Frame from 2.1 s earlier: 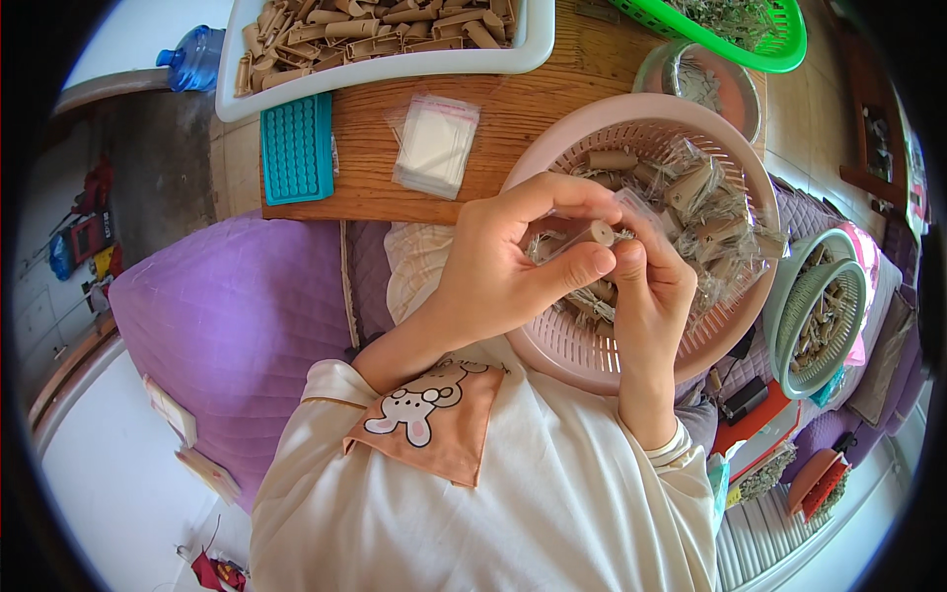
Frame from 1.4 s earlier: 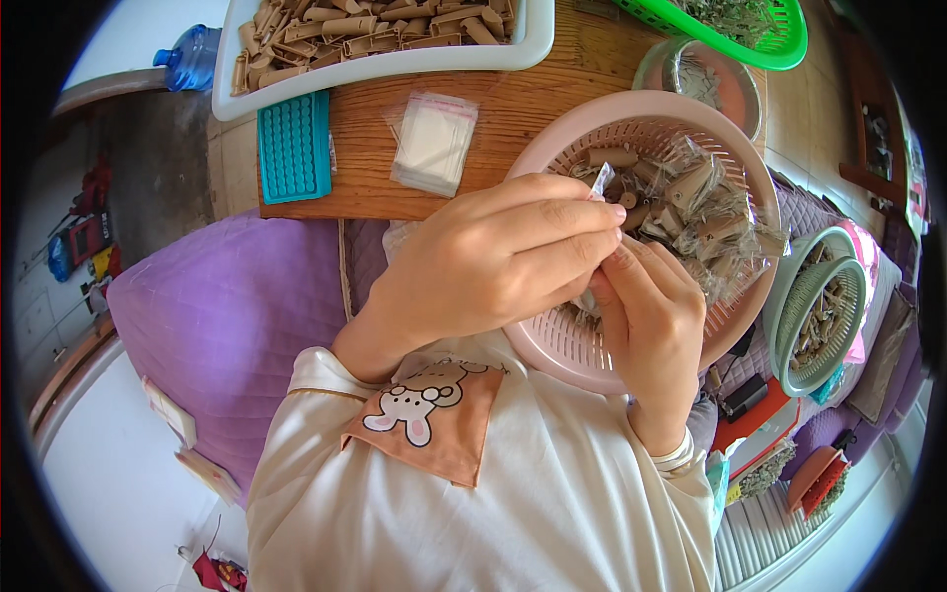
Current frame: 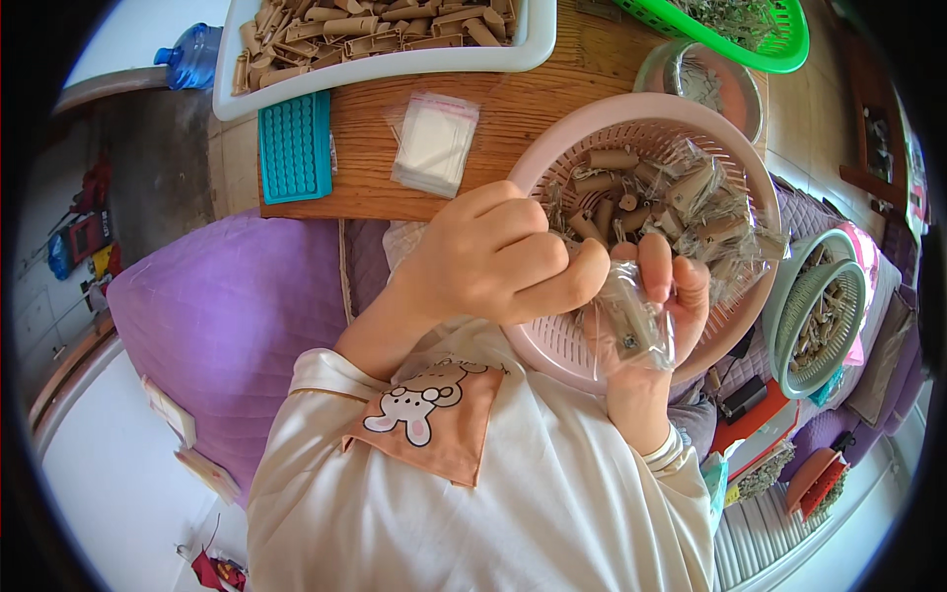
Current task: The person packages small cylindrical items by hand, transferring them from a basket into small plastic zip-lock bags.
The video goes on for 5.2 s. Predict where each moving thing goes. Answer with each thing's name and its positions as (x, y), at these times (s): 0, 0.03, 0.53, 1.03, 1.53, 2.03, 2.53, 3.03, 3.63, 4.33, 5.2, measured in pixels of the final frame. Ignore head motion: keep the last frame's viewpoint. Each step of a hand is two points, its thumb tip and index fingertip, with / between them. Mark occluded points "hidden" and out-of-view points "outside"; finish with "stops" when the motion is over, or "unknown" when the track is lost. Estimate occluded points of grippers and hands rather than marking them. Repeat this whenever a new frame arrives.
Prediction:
clear bag containing a tan cylinder: (630, 318) (626, 318) (685, 175) stops
tan cylinder with bundled wire: hidden hidden hidden (589, 251) (597, 254) (599, 242) (591, 263) (623, 223) (627, 218) (627, 219) (588, 226)
small clear plastic bag: hidden hidden hidden hidden hidden hidden hidden hidden (387, 122) (378, 130) (562, 227)
left hand: (577, 251)/(584, 245) (568, 250)/(581, 245) (352, 136)/(353, 126) (483, 252)/(475, 226) (578, 368)/(571, 288) (578, 322)/(569, 302) (569, 312)/(539, 295) (487, 176)/(452, 172) (394, 136)/(369, 127) (375, 143)/(364, 136) (552, 264)/(549, 199)
right hand: (689, 262)/(674, 282) (692, 261)/(675, 286) (671, 270)/(677, 242) (588, 264)/(606, 245) (593, 272)/(616, 247) (598, 263)/(622, 236) (615, 288)/(607, 244) (642, 254)/(640, 249) (645, 246)/(646, 240) (644, 236)/(650, 212) (606, 248)/(609, 216)

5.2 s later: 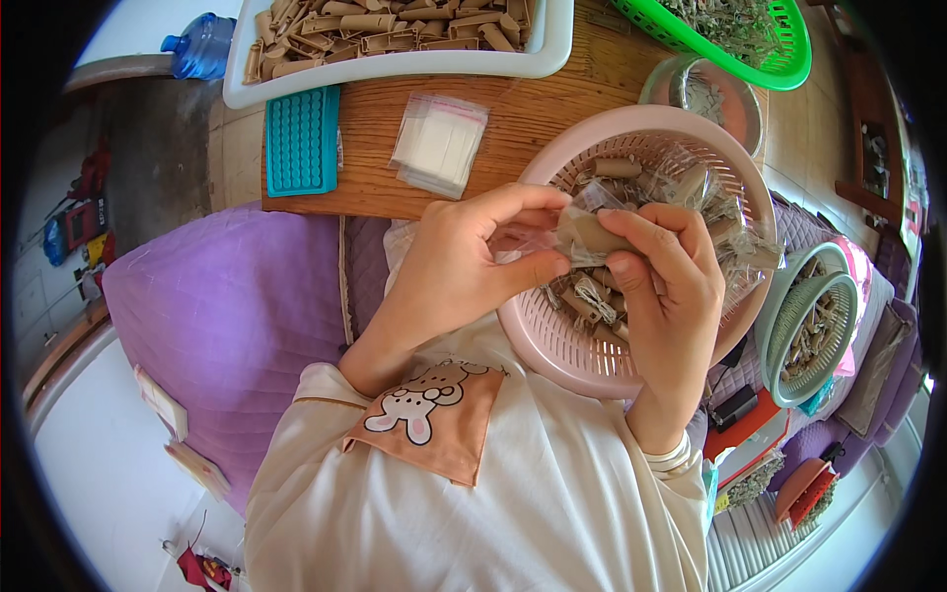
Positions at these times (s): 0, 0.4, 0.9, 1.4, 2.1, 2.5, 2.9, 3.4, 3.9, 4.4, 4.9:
tan cylinder with bundled wire: (596, 231) (576, 249) (594, 233) (598, 258) (594, 255) (591, 254) (588, 252) (587, 310) (609, 340) (672, 218) (672, 218)
small clear plastic bag: (570, 231) (575, 248) (594, 236) (609, 244) (592, 222) (575, 301) (587, 254) (605, 305) (613, 325) (660, 204) (660, 204)
left hand: (559, 267)/(558, 203) (593, 282)/(594, 229) (608, 265)/(601, 211) (592, 262)/(571, 197) (593, 265)/(592, 242) (573, 234)/(593, 221) (451, 138)/(453, 129) (572, 249)/(564, 249) (553, 267)/(566, 268) (470, 186)/(468, 184) (536, 254)/(535, 222)
right hand: (613, 253)/(618, 222) (608, 252)/(625, 242) (622, 258)/(624, 205) (645, 238)/(623, 209) (592, 252)/(590, 217) (593, 258)/(589, 227) (617, 267)/(603, 238) (663, 287)/(623, 255) (629, 291)/(658, 319) (674, 267)/(713, 242) (572, 298)/(570, 263)

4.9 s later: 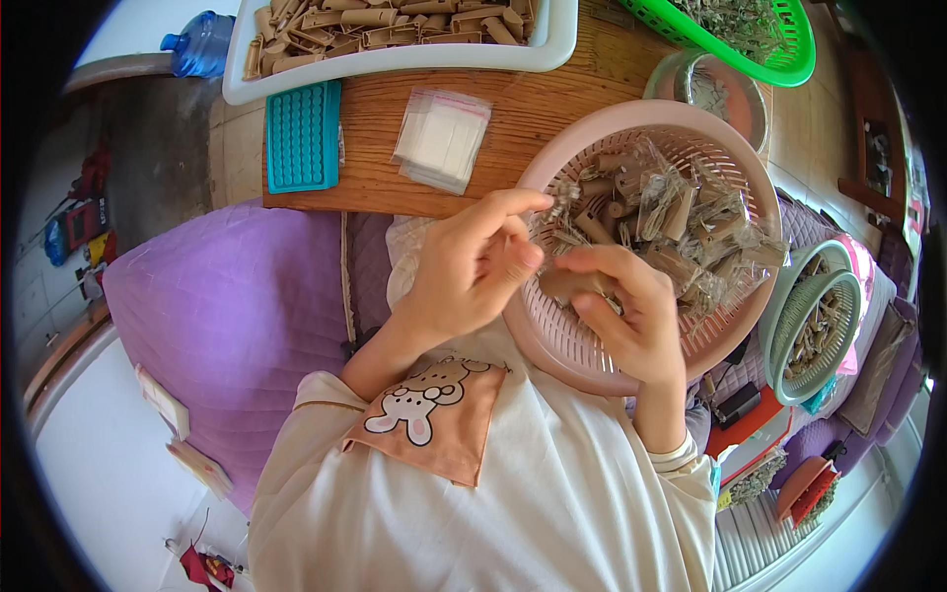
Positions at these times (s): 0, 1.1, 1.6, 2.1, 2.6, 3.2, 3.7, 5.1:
tan cylinder with bundled wire: (570, 283) (659, 253) (622, 246) (630, 241) (630, 240) (635, 224) (625, 241) (695, 227)
small clear plastic bag: hidden hidden hidden hidden (407, 114) (476, 152) (556, 208) (602, 247)
left hand: (543, 250)/(541, 217) (564, 283)/(562, 265) (571, 275)/(566, 265) (429, 128)/(400, 112) (396, 128)/(388, 131) (466, 188)/(450, 166) (523, 244)/(517, 199) (561, 290)/(567, 222)
right hand: (579, 295)/(576, 260) (643, 265)/(668, 237) (607, 278)/(634, 243) (625, 259)/(637, 225) (626, 254)/(635, 223) (624, 253)/(664, 213) (617, 266)/(650, 218) (712, 245)/(742, 225)

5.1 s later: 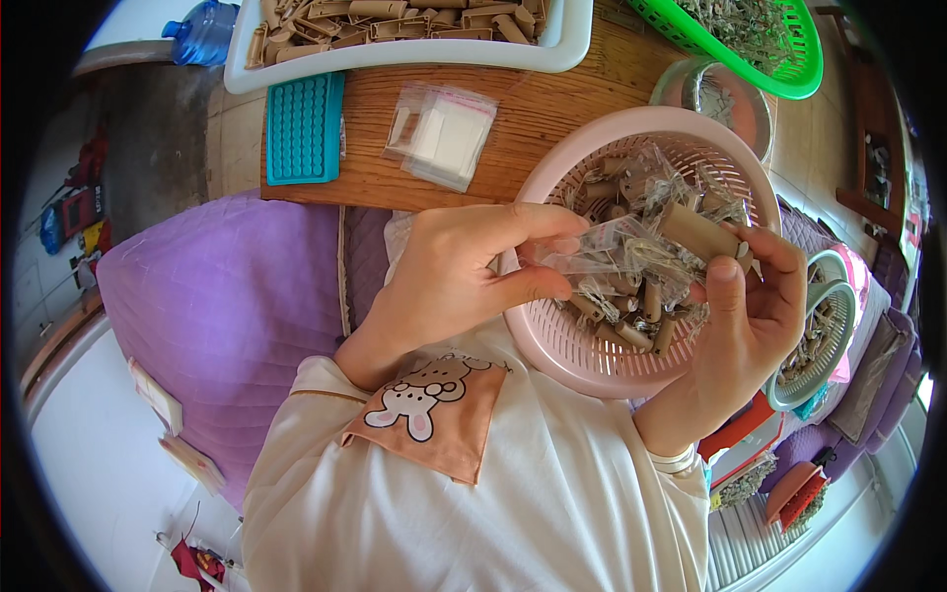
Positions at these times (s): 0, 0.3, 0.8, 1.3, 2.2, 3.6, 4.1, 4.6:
tan cylinder with bundled wire: (700, 235) (656, 245) (692, 258) (624, 258) (598, 262) (606, 248) (609, 284) (638, 330)
small clear plastic bag: (607, 252) (583, 263) (607, 244) (601, 255) (615, 258) (623, 253) (641, 290) (675, 335)
left hand: (564, 292)/(572, 225) (567, 295)/(584, 220) (580, 287)/(585, 218) (586, 299)/(608, 223) (609, 261)/(602, 219) (497, 116)/(505, 105) (609, 235)/(610, 242) (611, 270)/(614, 265)
right hand: (716, 254)/(745, 235) (668, 264)/(706, 234) (686, 297)/(747, 260) (630, 277)/(658, 223) (633, 249)/(671, 186) (633, 272)/(634, 220) (681, 282)/(649, 225) (710, 282)/(708, 282)

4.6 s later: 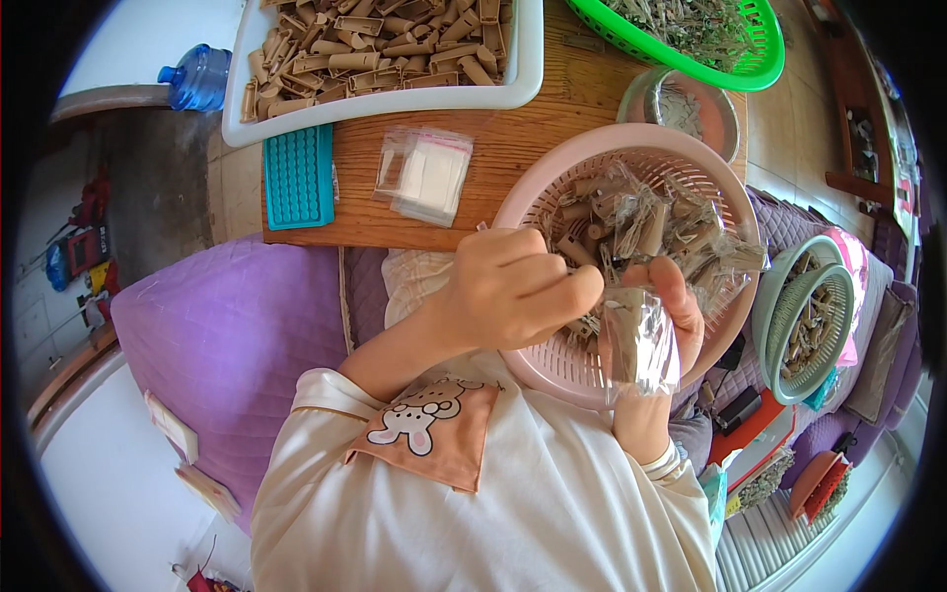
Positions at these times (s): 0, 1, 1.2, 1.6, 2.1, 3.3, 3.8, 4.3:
tan cylinder with bundled wire: (623, 340) (646, 225) (646, 225) hidden hidden hidden hidden hidden
small clear plastic bag: (639, 339) (621, 220) (621, 220) (621, 220) (621, 220) hidden hidden hidden
tan cylinder with bundled wire: hidden hidden (565, 265) (671, 251) (658, 241) (653, 212) (576, 241) (671, 249)
small clear plastic bag: hidden (407, 153) (394, 154) (372, 149) (401, 156) (575, 311) (557, 274) (555, 212)
left hand: (580, 287)/(579, 282) (406, 167)/(381, 163) (390, 167)/(377, 171) (379, 165)/(370, 163) (394, 175)/(385, 165) (541, 327)/(548, 265) (552, 274)/(553, 251) (541, 257)/(521, 207)
right hand: (681, 286)/(677, 286) (575, 280)/(579, 248) (576, 281)/(579, 247) (689, 263)/(657, 214) (681, 248)/(648, 208) (670, 221)/(653, 188) (587, 255)/(586, 209) (669, 270)/(676, 237)

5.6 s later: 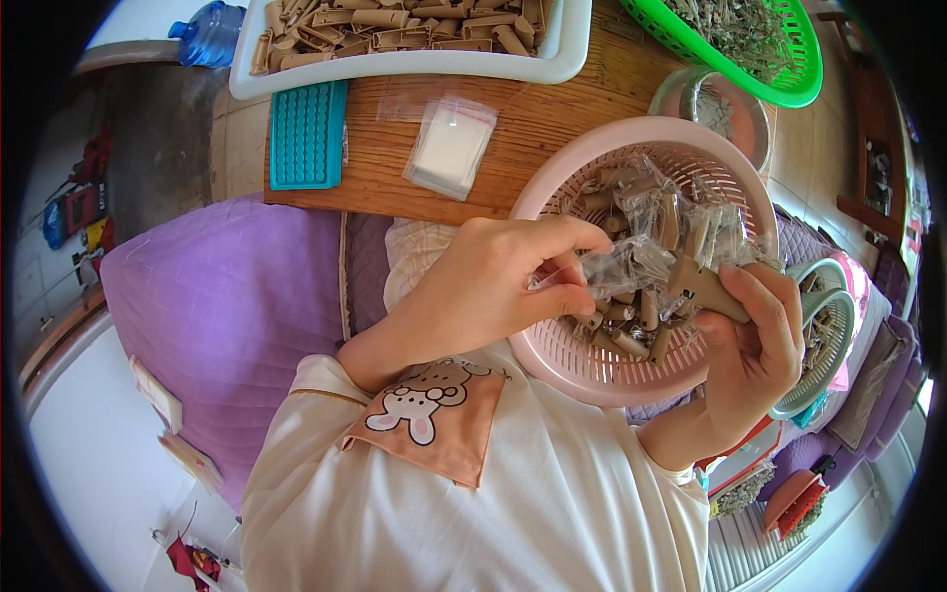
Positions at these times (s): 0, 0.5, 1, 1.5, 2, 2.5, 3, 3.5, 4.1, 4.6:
tan cylinder with bundled wire: (709, 290) (671, 275) (650, 279) (614, 260) (608, 258) (602, 252) (607, 272) (612, 294) (621, 336) (688, 199)
small clear plastic bag: (618, 266) (597, 270) (609, 281) (619, 288) (624, 256) (619, 244) (624, 269) (627, 296) (639, 328) (686, 211)
left hand: (579, 306)/(596, 247) (593, 310)/(615, 243) (610, 309)/(631, 247) (631, 286)/(640, 248) (626, 275)/(624, 234) (620, 266)/(603, 201) (590, 232)/(612, 223) (534, 181)/(549, 175) (589, 266)/(606, 265) (390, 102)/(361, 96)
right hand: (682, 317)/(725, 272) (660, 302)/(682, 257) (647, 290)/(668, 262) (625, 271)/(645, 235) (634, 268)/(646, 218) (645, 245)/(631, 223) (613, 264)/(613, 239) (678, 284)/(647, 265) (696, 278)/(679, 301) (689, 293)/(695, 268)

